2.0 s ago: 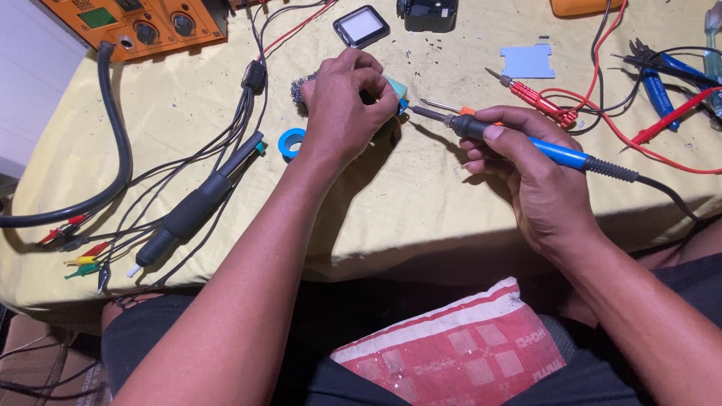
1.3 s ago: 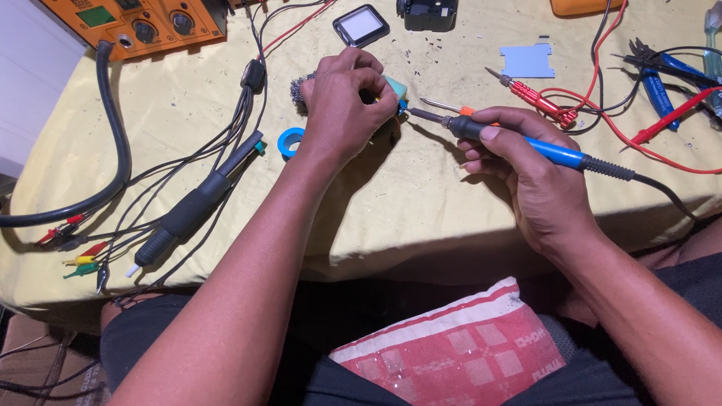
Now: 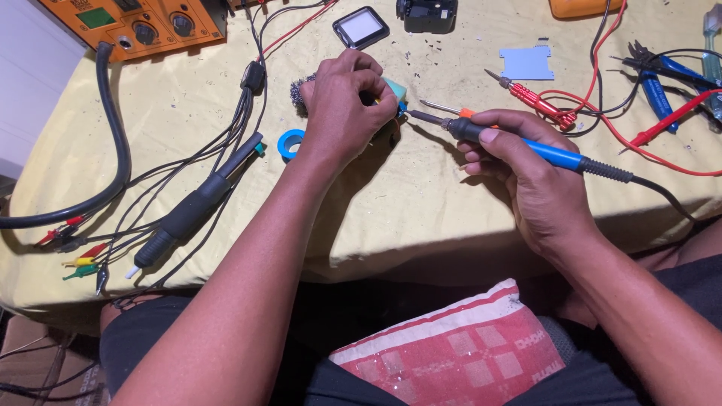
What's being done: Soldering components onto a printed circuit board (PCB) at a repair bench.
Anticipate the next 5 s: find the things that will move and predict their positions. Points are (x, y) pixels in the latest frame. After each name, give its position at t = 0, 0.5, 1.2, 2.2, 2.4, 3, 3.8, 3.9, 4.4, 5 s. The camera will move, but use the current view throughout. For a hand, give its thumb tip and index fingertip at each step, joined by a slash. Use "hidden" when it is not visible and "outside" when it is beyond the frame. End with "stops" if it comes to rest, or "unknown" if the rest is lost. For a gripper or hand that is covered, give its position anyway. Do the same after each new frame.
blue and black soldering iron: (519, 145) (517, 146) (519, 145) (520, 145) (529, 139) (537, 135) stops
green sponge block: (395, 95) (395, 95) (395, 95) (395, 95) (395, 95) (395, 95) (401, 92) (405, 99) (411, 120) (408, 118)
left hand: (388, 96)/(387, 108) (389, 94)/(388, 108) (387, 96)/(388, 107) (388, 96)/(387, 108) (388, 92)/(387, 102) (399, 125)/(362, 77) (398, 128)/(372, 84) (397, 135)/(373, 86) (398, 149)/(373, 93) (404, 130)/(371, 90)
right hand: (483, 135)/(473, 121) (482, 136)/(473, 120) (483, 134)/(473, 120) (485, 136)/(476, 120) (500, 128)/(490, 114) (513, 124)/(503, 108) stops

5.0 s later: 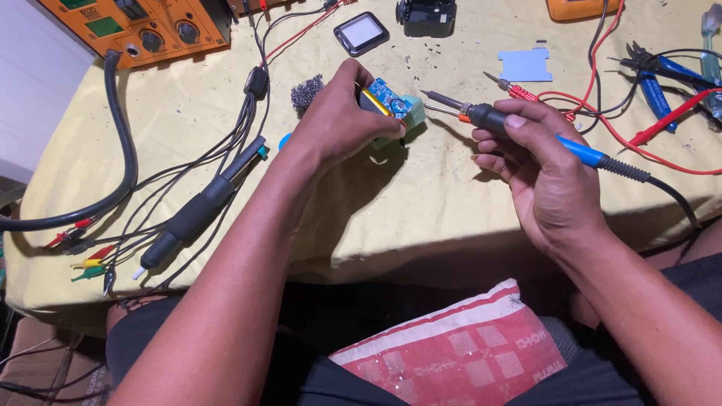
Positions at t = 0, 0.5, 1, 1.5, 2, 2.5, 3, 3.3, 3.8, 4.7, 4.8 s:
blue and black soldering iron: (534, 134) (533, 134) (533, 132) (534, 133) (534, 133) (538, 130) (544, 128) (552, 133) (550, 148) stops
blue circuit board with battery: (382, 103) (388, 104) (390, 112) stops
left hand: (403, 131)/(370, 93) (407, 132)/(379, 93) (413, 136)/(379, 79) (410, 111)/(410, 111) (406, 111)/(406, 114) (408, 109)/(406, 112) (408, 117)/(407, 118) stops
right hand: (510, 124)/(499, 108) (510, 123)/(501, 108) (511, 121)/(501, 106) (512, 120)/(504, 106) (512, 121)/(503, 105) (518, 119)/(510, 104) (528, 122)/(518, 105) (539, 128)/(524, 113) (528, 142)/(515, 130) stops

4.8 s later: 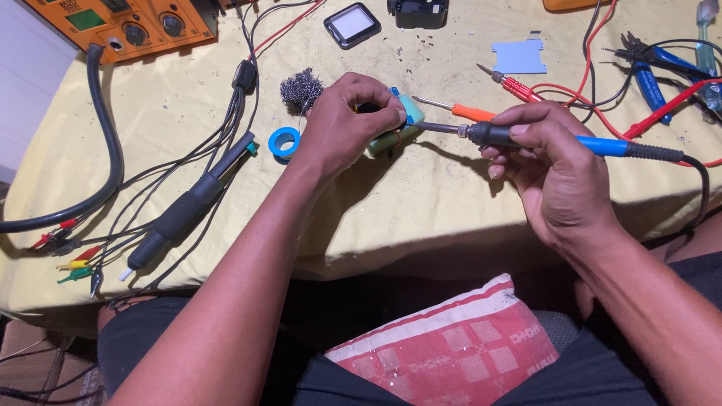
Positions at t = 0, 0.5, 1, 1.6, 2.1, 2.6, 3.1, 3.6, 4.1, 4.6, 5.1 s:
right hand: (518, 135)/(505, 124) (516, 136)/(505, 125) (515, 139)/(502, 125) (517, 140)/(503, 125) (516, 139)/(503, 126) (518, 140)/(505, 124) (517, 140)/(504, 126) (536, 135)/(522, 118) (536, 135)/(522, 119) (527, 139)/(511, 124) (517, 139)/(504, 125)

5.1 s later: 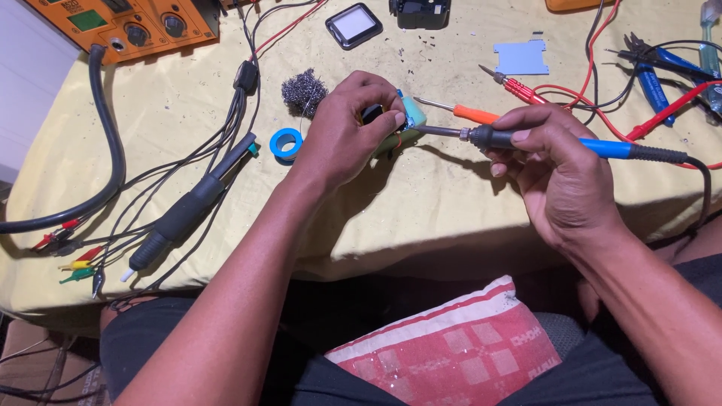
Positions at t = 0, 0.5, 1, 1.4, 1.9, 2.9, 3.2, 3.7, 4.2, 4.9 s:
blue and black soldering iron: (546, 142) (545, 142) (548, 142) (546, 142) (545, 143) (555, 131) (556, 132) (557, 131) (557, 131) (563, 122)
left hand: (401, 113)/(403, 119) (400, 113)/(404, 118) (401, 114)/(405, 118) (401, 113)/(405, 118) (401, 114)/(405, 119) (400, 112)/(405, 117) (401, 112)/(404, 117) (392, 102)/(398, 92) (396, 106)/(400, 85) (393, 153)/(386, 161)
right hand: (520, 140)/(506, 126) (518, 141)/(505, 127) (523, 141)/(508, 126) (519, 140)/(508, 126) (519, 141)/(507, 128) (550, 130)/(536, 112) (553, 127)/(537, 110) (552, 128)/(538, 109) (551, 128)/(537, 109) (558, 113)/(544, 93)

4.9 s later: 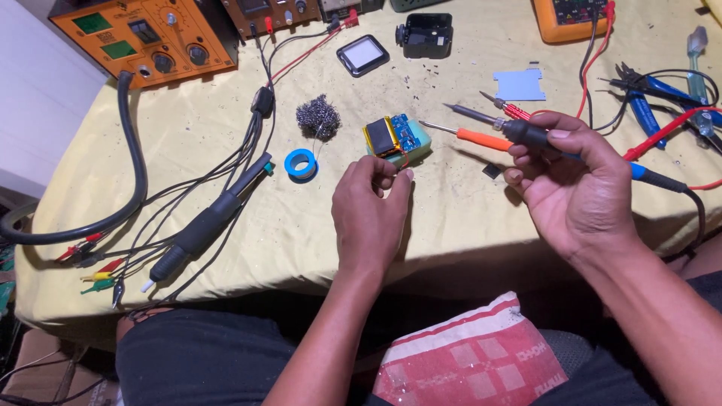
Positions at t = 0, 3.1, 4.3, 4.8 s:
blue and black soldering iron: (562, 147) hidden hidden outside
left hand: (403, 173)/(395, 180) (396, 181)/(398, 167) (396, 187)/(385, 152) (390, 187)/(382, 152)
right hand: (556, 138)/(543, 120) (657, 17)/(634, 29) (405, 165)/(403, 163) (405, 168)/(402, 171)

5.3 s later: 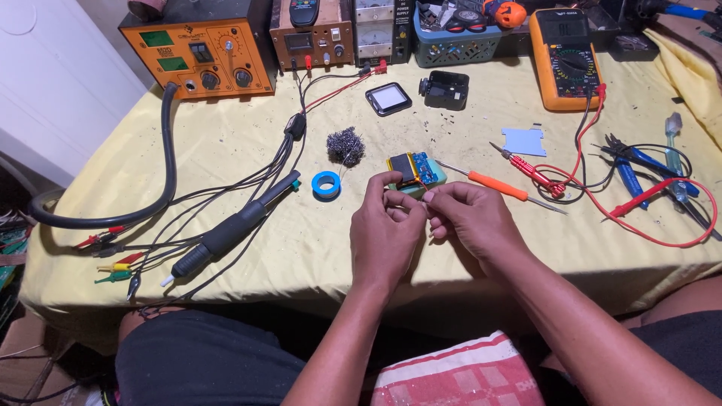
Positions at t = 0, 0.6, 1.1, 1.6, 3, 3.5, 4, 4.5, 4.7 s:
small component with thin wires: (423, 204) (422, 205) (421, 205) (421, 205) (419, 204) (425, 219) (428, 223) stops
left hand: (415, 212)/(400, 179) (410, 211)/(396, 174) (410, 212)/(395, 181) (410, 211)/(386, 184) (398, 213)/(416, 208) (421, 226)/(425, 219) (419, 231)/(419, 231) (423, 188)/(430, 169) (435, 183)/(437, 178)
right hand: (424, 197)/(422, 201) (421, 198)/(420, 204) (422, 201)/(420, 204) (426, 200)/(421, 204) (437, 190)/(428, 198) (428, 197)/(429, 194) (435, 194)/(437, 185) (440, 192)/(436, 183) (439, 193)/(440, 180)

